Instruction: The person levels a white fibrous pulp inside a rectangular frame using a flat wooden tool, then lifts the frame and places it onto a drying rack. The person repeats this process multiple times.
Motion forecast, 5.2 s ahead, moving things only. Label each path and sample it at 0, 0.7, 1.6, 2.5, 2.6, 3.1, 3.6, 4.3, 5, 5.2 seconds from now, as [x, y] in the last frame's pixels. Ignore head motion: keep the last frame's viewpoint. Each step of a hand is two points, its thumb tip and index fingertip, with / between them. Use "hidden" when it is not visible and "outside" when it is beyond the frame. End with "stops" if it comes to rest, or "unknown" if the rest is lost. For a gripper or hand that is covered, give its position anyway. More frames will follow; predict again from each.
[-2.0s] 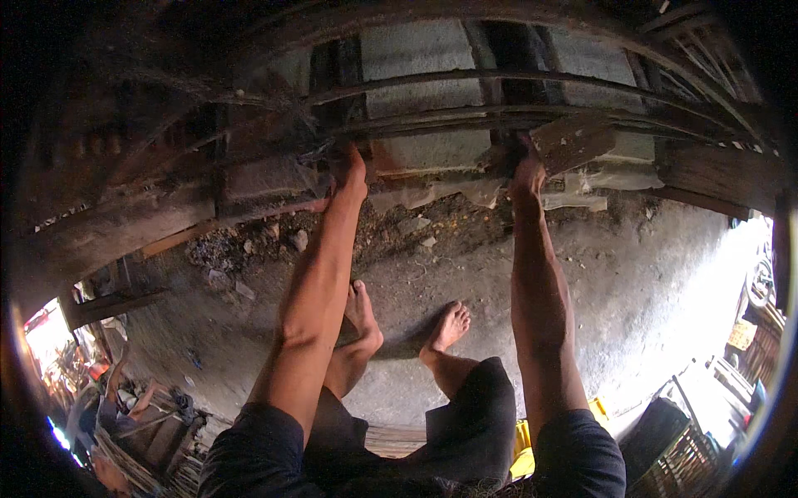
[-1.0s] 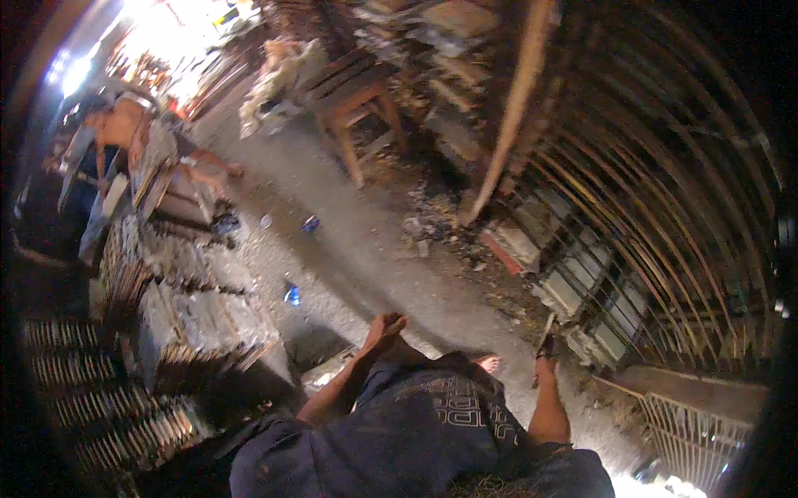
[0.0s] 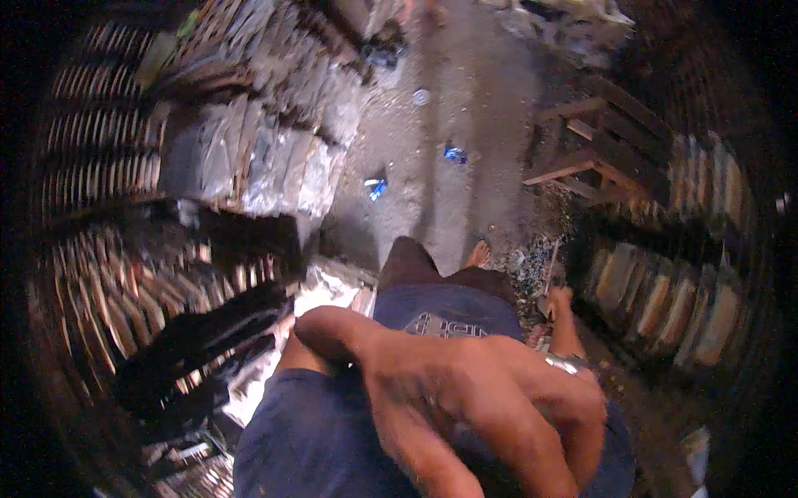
flat wooden trowel: [552, 271] [512, 178] outside outside outside outside outside outside outside outside
right hand: [552, 288]/[553, 293] [518, 178]/[516, 188] outside outside outside outside outside outside outside outside

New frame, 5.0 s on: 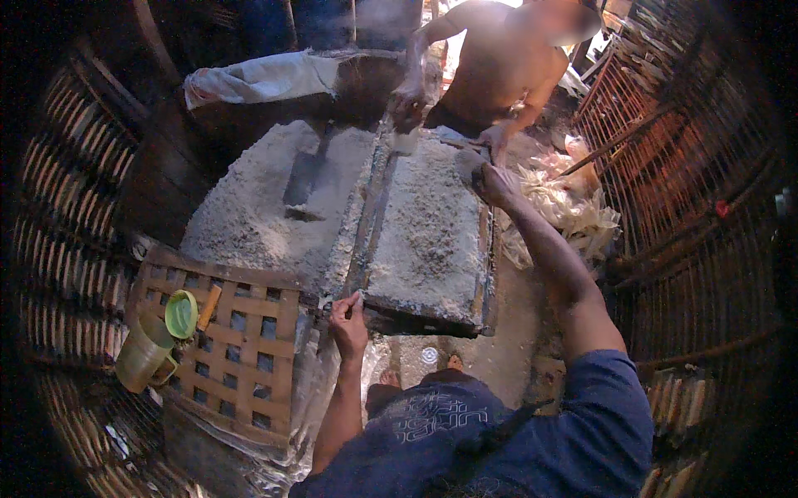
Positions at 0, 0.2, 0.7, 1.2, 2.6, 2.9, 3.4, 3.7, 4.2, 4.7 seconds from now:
flat wooden trowel: [471, 168] [476, 169] [464, 265] [454, 280] [468, 303] [486, 301] [472, 263] [471, 255] [435, 336] [486, 275]
right hand: [482, 185]/[489, 177] [480, 188]/[489, 184] [476, 273]/[483, 268] [474, 293]/[477, 282] [482, 324]/[486, 313] [487, 325]/[490, 316] [487, 285]/[489, 272] [473, 269]/[479, 266] [454, 348]/[456, 331] [488, 289]/[494, 264]

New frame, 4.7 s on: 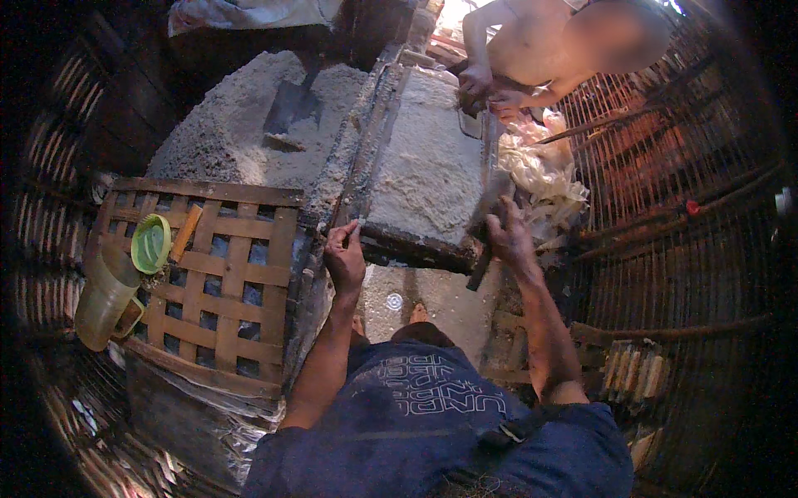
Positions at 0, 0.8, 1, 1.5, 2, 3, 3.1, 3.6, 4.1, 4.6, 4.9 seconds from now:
flat wooden trowel: [491, 209] [396, 179] [397, 171] [419, 189] [427, 220] [462, 166] [465, 156] [455, 166] [544, 233] [538, 243] [534, 222]
left hand: [356, 230]/[355, 225] [357, 230]/[357, 224] [358, 222]/[357, 217] [358, 237]/[357, 230] [355, 232]/[356, 227] [352, 229]/[352, 222] [351, 229]/[353, 222] [357, 229]/[357, 222] [352, 254]/[337, 237] [354, 230]/[325, 219] [360, 215]/[328, 203]
right hand: [493, 223]/[500, 199] [391, 195]/[402, 181] [394, 180]/[404, 172] [436, 214]/[434, 189] [453, 234]/[447, 213] [466, 160]/[471, 163] [468, 161]/[474, 166] [464, 176]/[467, 168] [531, 257]/[509, 258] [516, 263]/[494, 258] [521, 252]/[505, 249]

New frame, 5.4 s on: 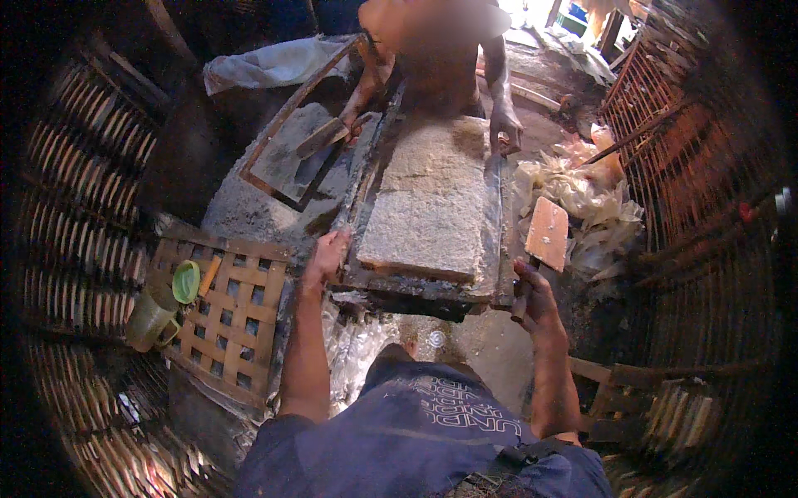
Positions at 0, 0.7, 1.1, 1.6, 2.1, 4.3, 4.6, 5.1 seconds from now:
flat wooden trowel: [546, 237] [571, 318] [602, 459] outside outside outside outside outside
bamboo tray with white pulp slab: [426, 199] [474, 230] [616, 372] outside outside outside outside outside
left hand: [350, 230]/[349, 235] [374, 256]/[374, 276] [549, 362]/[537, 370] [556, 490]/[552, 477] outside outside outside outside
right hand: [523, 267]/[509, 266] [540, 340]/[538, 333] [583, 461]/[578, 455] outside outside outside outside outside

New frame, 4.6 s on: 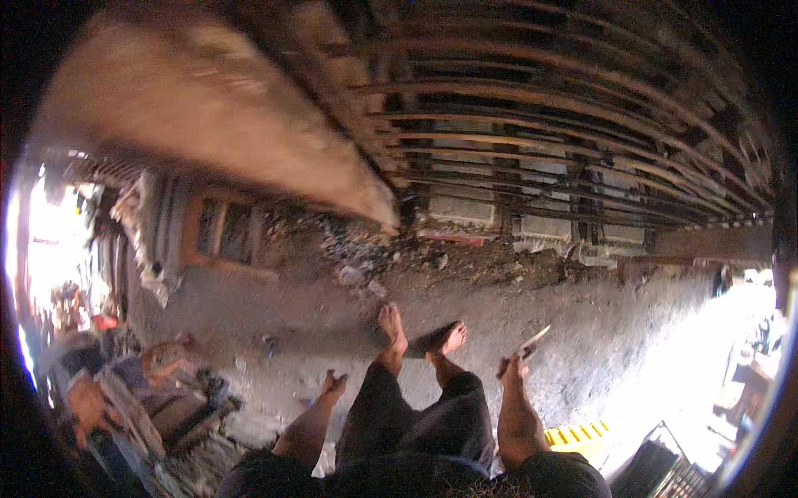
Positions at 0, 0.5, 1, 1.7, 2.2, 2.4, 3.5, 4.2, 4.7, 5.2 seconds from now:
flat wooden trowel: [532, 341] [474, 321] [407, 345] [181, 321] [143, 398] [154, 430] [140, 410] [131, 402] [125, 394] [134, 398]
left hand: [338, 361]/[344, 356] [345, 431]/[350, 428] [310, 459]/[323, 458] [207, 445]/[212, 441] [169, 440]/[172, 441] stops
right hand: [518, 343]/[513, 351] [482, 337]/[482, 354] [405, 348]/[428, 345] [179, 326]/[186, 317] [144, 401]/[145, 396] [150, 428]/[150, 423] [138, 409]/[137, 404] [129, 401]/[128, 394] [125, 393]/[124, 389] [135, 399]/[132, 394]

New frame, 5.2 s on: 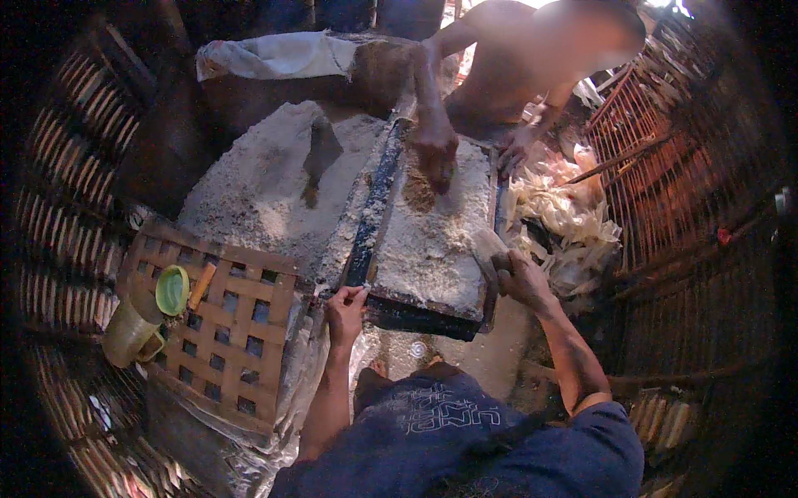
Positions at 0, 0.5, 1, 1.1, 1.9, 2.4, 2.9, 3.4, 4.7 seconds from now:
flat wooden trowel: [491, 255] [457, 246] [394, 288] [394, 254] [491, 294] [454, 294] [391, 261] [442, 317] [409, 252]
right hand: [497, 271]/[501, 257] [477, 263]/[479, 252] [403, 296]/[414, 290] [403, 265]/[416, 263] [486, 304]/[490, 294] [473, 310]/[477, 296] [401, 282]/[405, 268] [457, 336]/[465, 325] [404, 264]/[423, 239]

